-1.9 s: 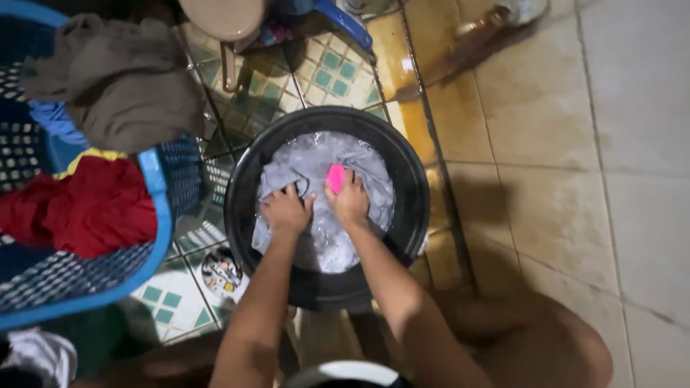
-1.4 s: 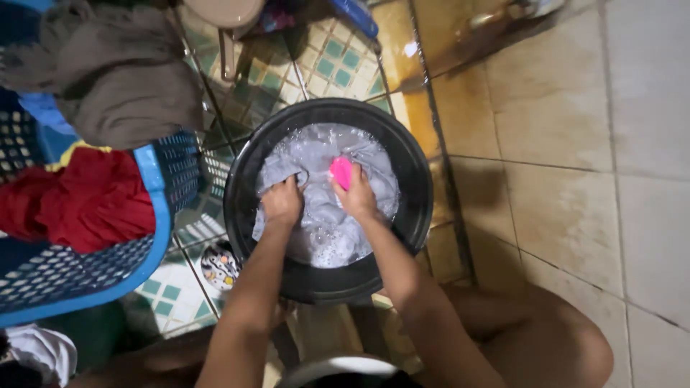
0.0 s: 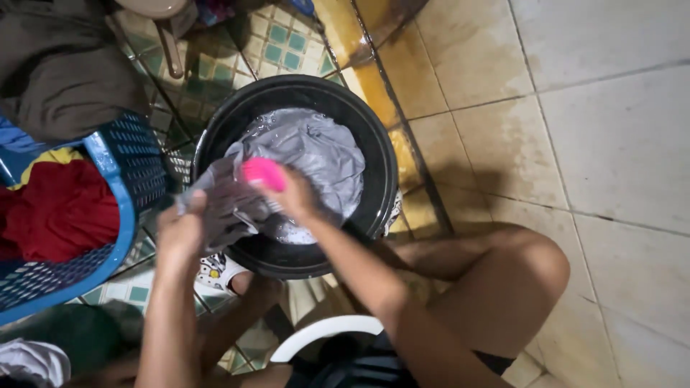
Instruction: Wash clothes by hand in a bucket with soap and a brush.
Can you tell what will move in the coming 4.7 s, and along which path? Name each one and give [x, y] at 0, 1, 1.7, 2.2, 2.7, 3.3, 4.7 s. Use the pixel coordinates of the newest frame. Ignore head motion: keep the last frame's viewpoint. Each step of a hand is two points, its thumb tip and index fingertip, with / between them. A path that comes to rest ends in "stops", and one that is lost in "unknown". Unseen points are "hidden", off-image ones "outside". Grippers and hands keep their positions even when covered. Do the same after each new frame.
pink scrub brush: [263, 176] [318, 173] [340, 124] [452, 129] [400, 198] [358, 202] [225, 171]
wet light gray garment: [282, 178] [260, 197] [277, 188] [272, 150] [295, 174] [284, 181] [277, 169]
left hand: [200, 194]/[204, 201] [197, 214]/[208, 212] [226, 178]/[247, 177] [180, 147]/[202, 109] [228, 173]/[236, 144] [212, 177]/[222, 179] [207, 187]/[204, 198]
right hand: [256, 185]/[269, 159] [309, 176]/[325, 165] [350, 112]/[341, 116] [485, 124]/[451, 100] [423, 190]/[401, 179] [347, 192]/[354, 196] [220, 181]/[237, 167]

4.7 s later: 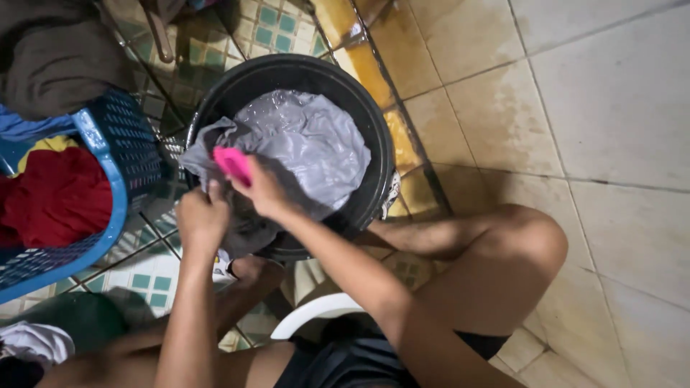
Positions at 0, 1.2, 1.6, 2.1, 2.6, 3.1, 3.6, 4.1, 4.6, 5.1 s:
pink scrub brush: [234, 166] [290, 184] [314, 168] [302, 177] [327, 185] [332, 204] [332, 191] [345, 192] [369, 185] [389, 191]
wet light gray garment: [286, 162] [262, 183] [266, 192] [261, 197] [281, 185] [300, 183] [299, 183] [310, 191] [309, 205] [324, 210]
left hand: [217, 181]/[215, 193] [184, 183]/[199, 189] [204, 200]/[209, 212] [203, 192]/[224, 196] [269, 223]/[258, 228] [272, 191]/[268, 186] [276, 197]/[275, 201] [290, 193]/[268, 185] [268, 196]/[271, 202] [275, 206]/[273, 209]
right hand: [229, 176]/[245, 162] [286, 192]/[296, 172] [304, 172]/[324, 161] [297, 189]/[313, 168] [321, 197]/[339, 176] [322, 213]/[339, 189] [324, 195]/[338, 171] [333, 198]/[347, 183] [358, 180]/[365, 180] [378, 189]/[396, 188]

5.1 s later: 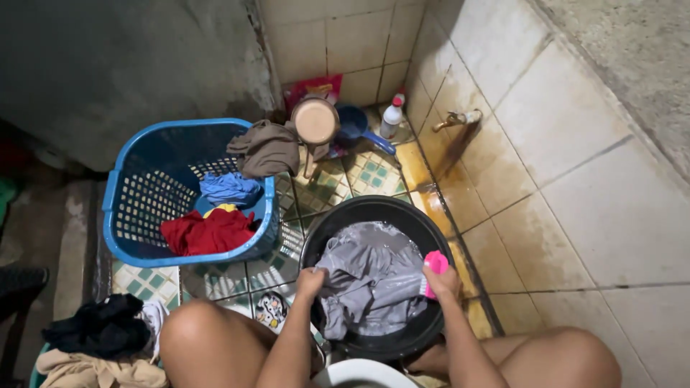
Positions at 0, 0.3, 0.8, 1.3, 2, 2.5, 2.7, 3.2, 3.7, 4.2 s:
pink scrub brush: [434, 271] [425, 244] [397, 229] [380, 251] [387, 247] [385, 247] [367, 253] [372, 258] [307, 258] [400, 266]
wet light gray garment: [370, 280] [360, 259] [360, 259] [351, 261] [386, 262] [381, 272] [372, 275] [336, 271] [351, 270] [346, 277]
left hand: [326, 268]/[323, 272] [313, 256]/[313, 267] [311, 243]/[311, 248] [290, 248]/[297, 249] [367, 258]/[341, 236] [363, 261]/[341, 240] [337, 255]/[326, 255] [268, 276]/[266, 281] [301, 301]/[299, 296] [293, 296]/[300, 277]
right hand: [423, 267]/[442, 269] [414, 241]/[429, 232] [386, 233]/[405, 217] [379, 258]/[392, 239] [381, 255]/[397, 240] [377, 251]/[394, 243] [361, 253]/[377, 251] [363, 263]/[384, 252] [305, 268]/[314, 249] [390, 269]/[411, 262]

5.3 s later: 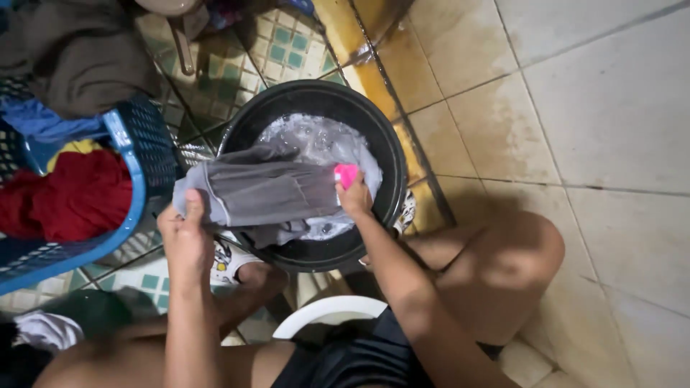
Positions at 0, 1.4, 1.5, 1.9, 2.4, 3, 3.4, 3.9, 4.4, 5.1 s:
pink scrub brush: [345, 178] [278, 187] [307, 186] [325, 203] [392, 175] [608, 210] [573, 204] [373, 192] [380, 214] [380, 214]
wet light gray garment: [278, 189] [283, 174] [267, 178] [273, 187] [274, 179] [266, 182] [263, 194] [254, 190] [258, 190] [226, 174]
left hand: [195, 187]/[210, 180] [204, 178]/[200, 165] [205, 179]/[202, 170] [219, 166]/[221, 161] [244, 189]/[191, 152] [294, 201]/[280, 168] [217, 168]/[226, 165] [180, 164]/[199, 156] [219, 217]/[246, 218] [73, 158]/[92, 181]
right hand: [337, 179]/[360, 165] [246, 194]/[247, 177] [271, 189]/[284, 174] [299, 213]/[298, 186] [312, 179]/[316, 158] [327, 178]/[318, 163] [332, 159]/[321, 148] [326, 179]/[340, 156] [297, 185]/[277, 161] [355, 133]/[364, 127]

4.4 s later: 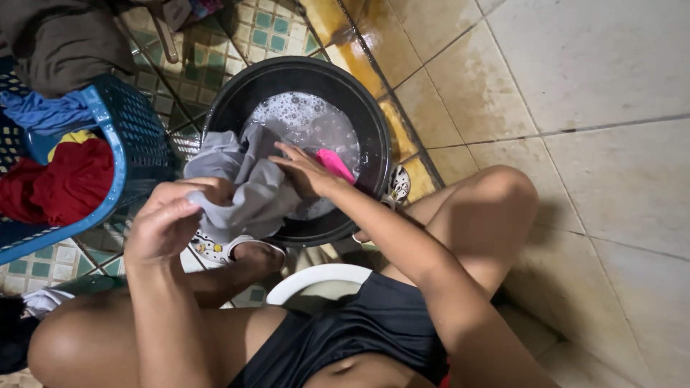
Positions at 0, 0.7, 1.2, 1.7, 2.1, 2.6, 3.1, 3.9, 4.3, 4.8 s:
pink scrub brush: [334, 166] [334, 166] [334, 166] [334, 166] [334, 166] [334, 166] [325, 197] [208, 189] [329, 160] [230, 171]
wet light gray garment: [243, 183] [209, 169] [249, 186] [262, 176] [264, 175] [272, 187] [263, 193] [249, 190] [239, 205] [234, 209]
left hand: [190, 204]/[219, 204] [68, 165]/[88, 185] [160, 166]/[168, 172] [221, 191]/[204, 181] [177, 181]/[168, 179] [229, 221]/[199, 210] [191, 201]/[191, 211] [176, 220]/[175, 234] [148, 226]/[147, 237] [172, 234]/[171, 250]
right hand: [290, 180]/[267, 157] [333, 120]/[341, 113] [330, 131]/[335, 131] [342, 109]/[344, 110] [343, 109]/[344, 110] [294, 103]/[304, 104] [327, 183]/[345, 171] [207, 204]/[216, 179] [331, 167]/[347, 156] [242, 185]/[253, 158]

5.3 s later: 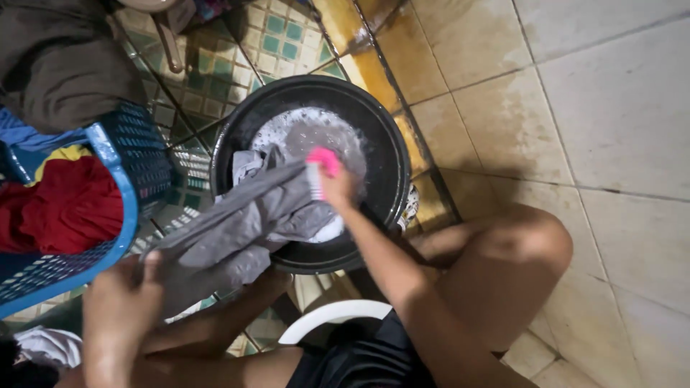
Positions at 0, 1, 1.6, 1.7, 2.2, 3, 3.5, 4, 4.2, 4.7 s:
pink scrub brush: [322, 172] [267, 170] [352, 155] [334, 158] [329, 167] [371, 152] [401, 152] [429, 162] [448, 146] [411, 147]
wet light gray garment: [239, 221] [229, 234] [223, 219] [229, 219] [231, 217] [301, 195] [311, 163] [319, 170] [318, 174] [324, 183]
left hand: [155, 255]/[146, 263] [161, 253]/[150, 271] [84, 258]/[90, 262] [102, 249]/[103, 255] [118, 235]/[120, 238] [258, 169]/[255, 163] [352, 207]/[343, 180] [368, 194]/[360, 174] [358, 185]/[356, 176] [328, 153]/[332, 156]
right hand: [319, 166]/[325, 163] [262, 171]/[271, 152] [347, 141]/[357, 149] [329, 147]/[336, 150] [318, 169]/[332, 156] [360, 152]/[372, 149] [398, 145]/[392, 147] [445, 147]/[421, 153] [462, 132]/[443, 135] [418, 129]/[402, 129]

